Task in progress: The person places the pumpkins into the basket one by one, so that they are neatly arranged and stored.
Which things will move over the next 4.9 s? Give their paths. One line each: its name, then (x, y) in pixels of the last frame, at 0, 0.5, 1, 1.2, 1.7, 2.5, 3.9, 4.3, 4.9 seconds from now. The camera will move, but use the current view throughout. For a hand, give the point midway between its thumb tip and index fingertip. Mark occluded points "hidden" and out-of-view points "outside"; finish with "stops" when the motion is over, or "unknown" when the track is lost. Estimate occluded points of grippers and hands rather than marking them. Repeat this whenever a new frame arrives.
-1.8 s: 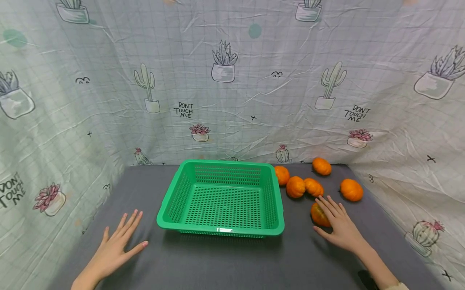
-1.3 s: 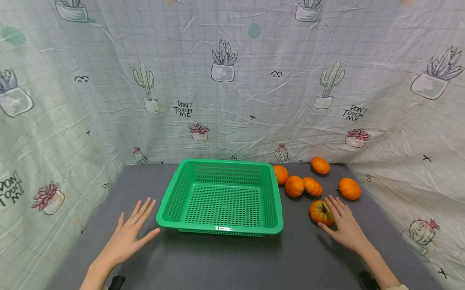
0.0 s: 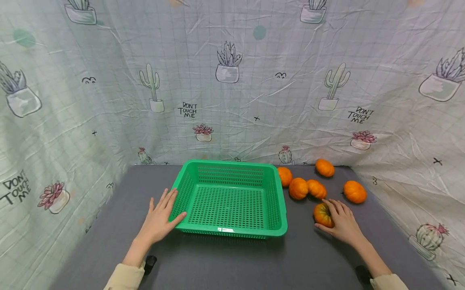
small orange pumpkin: (325, 215) (325, 215) (324, 214) (324, 214) (323, 214) (317, 213) (286, 195) (280, 193) (272, 184)
right hand: (318, 214) (319, 214) (319, 214) (319, 214) (318, 214) (311, 212) (281, 193) (275, 191) (266, 183)

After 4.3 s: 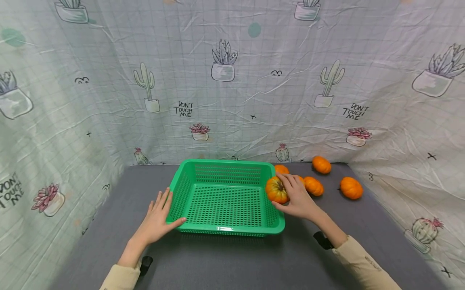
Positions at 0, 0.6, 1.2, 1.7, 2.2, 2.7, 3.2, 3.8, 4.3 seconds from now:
small orange pumpkin: (278, 190) (269, 182) (260, 179) (256, 180) (255, 181) (255, 183) (254, 191) stops
right hand: (273, 189) (263, 181) (255, 179) (251, 181) (250, 181) (250, 183) (252, 185) (261, 178) (283, 179)

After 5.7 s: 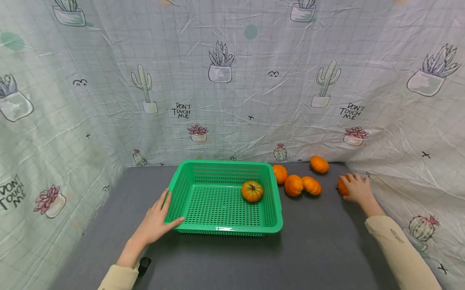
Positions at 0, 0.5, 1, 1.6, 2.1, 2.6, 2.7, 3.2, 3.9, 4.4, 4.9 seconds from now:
small orange pumpkin with dark green top: (347, 186) (348, 186) (348, 186) (354, 188) (354, 190) (344, 191) (342, 191) (321, 189) (294, 188) (281, 192) (264, 195)
right hand: (341, 188) (345, 187) (345, 186) (349, 188) (349, 190) (342, 192) (339, 191) (318, 189) (291, 188) (276, 191) (259, 194)

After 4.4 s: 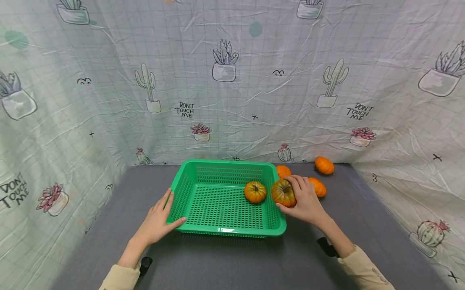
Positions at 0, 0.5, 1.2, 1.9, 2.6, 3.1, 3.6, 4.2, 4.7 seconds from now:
small orange pumpkin with dark green top: (285, 193) (268, 196) (260, 197) (259, 204) (257, 205) (257, 212) stops
right hand: (279, 192) (263, 196) (254, 197) (254, 205) (253, 205) (254, 206) (254, 203) (261, 196) (283, 186)

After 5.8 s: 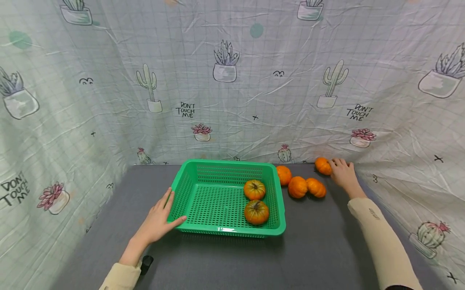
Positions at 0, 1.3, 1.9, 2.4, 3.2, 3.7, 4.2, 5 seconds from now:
small orange pumpkin: (324, 166) (327, 169) (327, 170) (329, 172) (329, 171) (332, 172) (331, 175) (318, 183)
right hand: (330, 167) (326, 168) (327, 168) (330, 171) (325, 172) (330, 173) (328, 176) (317, 183)

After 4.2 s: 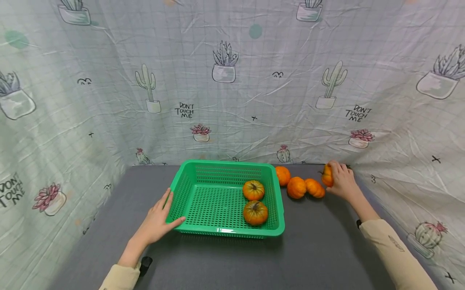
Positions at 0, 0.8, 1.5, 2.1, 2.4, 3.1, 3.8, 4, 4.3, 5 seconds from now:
small orange pumpkin: (330, 176) (318, 183) (305, 193) (292, 195) (281, 195) (249, 176) (228, 171) (225, 176) (227, 182) (231, 187)
right hand: (327, 177) (316, 184) (300, 193) (287, 195) (276, 195) (242, 175) (221, 169) (219, 176) (221, 183) (226, 187)

